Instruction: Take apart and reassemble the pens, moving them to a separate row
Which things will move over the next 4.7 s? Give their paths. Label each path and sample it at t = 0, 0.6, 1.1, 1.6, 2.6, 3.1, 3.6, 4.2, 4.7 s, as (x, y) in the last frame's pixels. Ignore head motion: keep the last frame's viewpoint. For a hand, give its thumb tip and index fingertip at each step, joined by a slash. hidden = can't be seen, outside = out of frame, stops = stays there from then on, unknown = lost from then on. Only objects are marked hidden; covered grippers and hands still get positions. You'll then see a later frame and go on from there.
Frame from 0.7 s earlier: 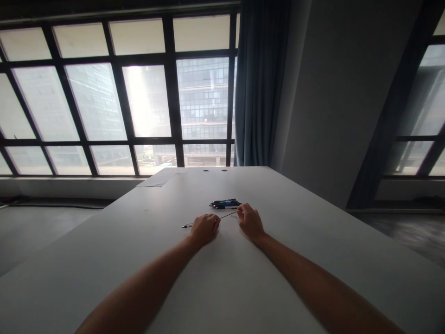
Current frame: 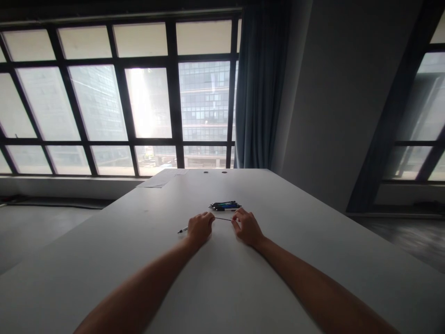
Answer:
white pen with black grip: (188, 228) (189, 228) (193, 222) (202, 221) (219, 219) (220, 219) (220, 218) (211, 219) (209, 222)
left hand: (213, 218)/(214, 220) (213, 220)/(214, 217) (208, 222)/(217, 211) (212, 224)/(224, 211) (219, 221)/(218, 221) (220, 222)/(219, 222) (219, 221)/(220, 220) (208, 224)/(217, 220) (204, 226)/(216, 213)
right hand: (234, 220)/(233, 222) (238, 223)/(238, 225) (237, 224)/(238, 224) (230, 223)/(230, 220) (232, 221)/(230, 220) (232, 220)/(230, 219) (230, 218)/(230, 220) (234, 214)/(233, 222) (251, 205)/(247, 212)

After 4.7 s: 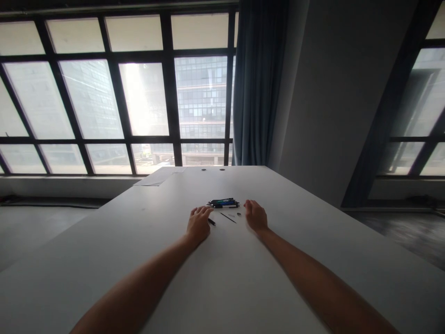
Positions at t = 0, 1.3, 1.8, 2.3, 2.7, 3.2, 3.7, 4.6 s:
left hand: (203, 223)/(215, 210) (212, 214)/(211, 215) (210, 213)/(210, 214) (211, 222)/(223, 214) (213, 223)/(224, 214) (212, 224)/(224, 214) stops
right hand: (249, 202)/(245, 208) (237, 213)/(235, 214) (238, 212)/(235, 215) (231, 215)/(225, 217) (230, 213)/(231, 216) (231, 215)/(230, 218) (232, 213)/(231, 211) (234, 218)/(228, 216)

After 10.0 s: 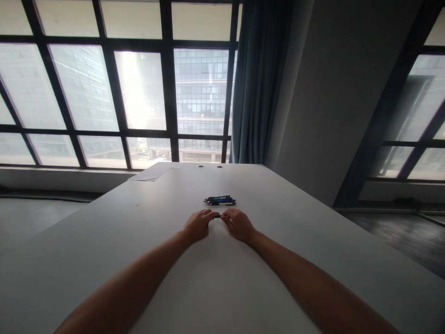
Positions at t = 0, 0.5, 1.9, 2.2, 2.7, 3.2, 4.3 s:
white pen with black grip: (213, 216) (214, 217) (243, 203) (262, 205) stops
left hand: (207, 223)/(221, 215) (207, 223)/(221, 215) (213, 219)/(215, 203) (211, 217)/(211, 215) (211, 217)/(210, 219) (210, 218)/(210, 219) (212, 211)/(214, 208)
right hand: (222, 217)/(222, 218) (222, 216)/(222, 219) (242, 204)/(242, 205) (266, 207)/(267, 209) (265, 208)/(270, 209) (231, 200)/(229, 197) (225, 212)/(223, 212)

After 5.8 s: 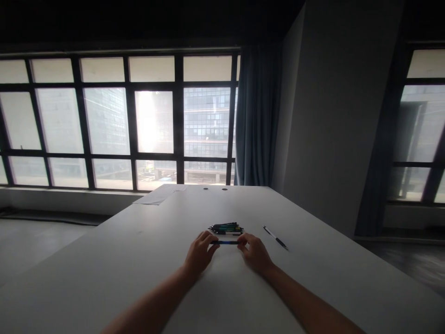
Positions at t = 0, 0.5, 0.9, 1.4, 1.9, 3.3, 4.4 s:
blue pen with black grip: (227, 242) (224, 241) (223, 241) (224, 241) (221, 248) stops
left hand: (219, 244)/(219, 242) (212, 243)/(213, 240) (213, 242)/(213, 240) (216, 239)/(214, 244) (226, 252)/(225, 246) (223, 253)/(220, 251) (222, 252)/(219, 251)
right hand: (241, 245)/(238, 243) (239, 244)/(237, 242) (238, 245)/(235, 243) (239, 242)/(234, 242) (229, 243)/(229, 256) (228, 249)/(227, 252) (229, 250)/(225, 247)

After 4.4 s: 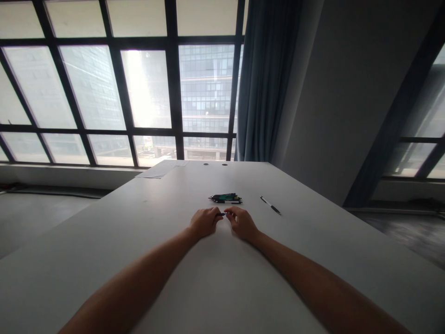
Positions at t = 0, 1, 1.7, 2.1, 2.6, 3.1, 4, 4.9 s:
blue pen with black grip: (218, 214) (219, 215) (218, 216) (208, 210) (208, 207) (208, 209) (207, 213) (208, 215)
dark pen tip cone: hidden hidden (225, 217) (228, 215) (224, 212) (220, 210) hidden hidden
left hand: (221, 216)/(219, 216) (223, 217)/(220, 216) (221, 218)/(221, 216) (216, 212)/(215, 209) (213, 211)/(214, 206) (215, 211)/(214, 208) (216, 213)/(213, 214) (217, 216)/(215, 217)
right hand: (228, 215)/(224, 212) (228, 216)/(225, 213) (226, 217)/(225, 216) (229, 216)/(228, 215) (220, 209)/(220, 210) (226, 213)/(225, 208) (225, 214)/(222, 206) (238, 208)/(237, 209)

